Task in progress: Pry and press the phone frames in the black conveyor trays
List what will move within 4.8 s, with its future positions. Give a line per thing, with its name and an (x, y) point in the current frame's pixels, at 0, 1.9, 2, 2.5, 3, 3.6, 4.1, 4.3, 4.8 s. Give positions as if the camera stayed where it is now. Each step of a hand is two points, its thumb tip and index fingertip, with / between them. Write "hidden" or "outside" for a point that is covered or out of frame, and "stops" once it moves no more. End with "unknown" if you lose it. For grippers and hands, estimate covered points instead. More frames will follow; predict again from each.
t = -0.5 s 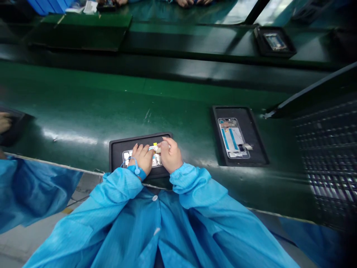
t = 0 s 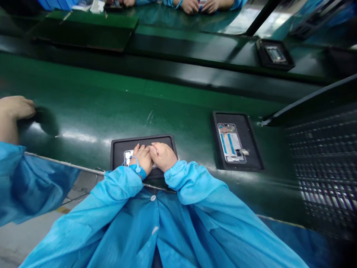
black tray with phone frame: (143, 156) (104, 120) (97, 118) (14, 127) stops
black tray with phone frame: (237, 141) (237, 141) (237, 141) (234, 142) (209, 140) (165, 159) (163, 159) (162, 160) (164, 163)
left hand: (152, 157)/(154, 152) (80, 133)/(82, 131) (75, 132)/(79, 130) unknown
right hand: (148, 148)/(149, 148) (203, 143)/(197, 147) (203, 143)/(197, 147) (237, 148)/(235, 150) (207, 157)/(213, 154) (132, 187)/(129, 185) (177, 161)/(174, 156) (174, 168)/(170, 164) (170, 170)/(168, 171)

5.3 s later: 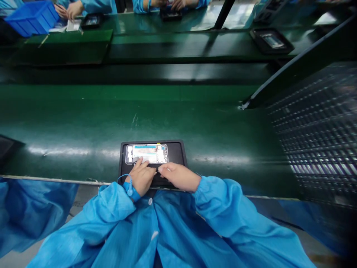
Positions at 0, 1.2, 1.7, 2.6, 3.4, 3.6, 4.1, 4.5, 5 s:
cream-handled pry tool: hidden (173, 158) (167, 161) (162, 161) (166, 156) (166, 156) (163, 151) (161, 149) hidden
left hand: (152, 173)/(155, 172) (156, 163)/(157, 163) (156, 162)/(157, 163) (156, 163)/(158, 164) (153, 151)/(154, 152) (151, 152)/(151, 153) (153, 153)/(155, 151) stops
right hand: (159, 169)/(159, 177) (183, 148)/(179, 145) (173, 155)/(171, 151) (165, 157)/(161, 158) (174, 142)/(170, 142) (173, 143)/(170, 142) (169, 139)/(166, 137) (165, 141)/(162, 136) (147, 146)/(146, 146)

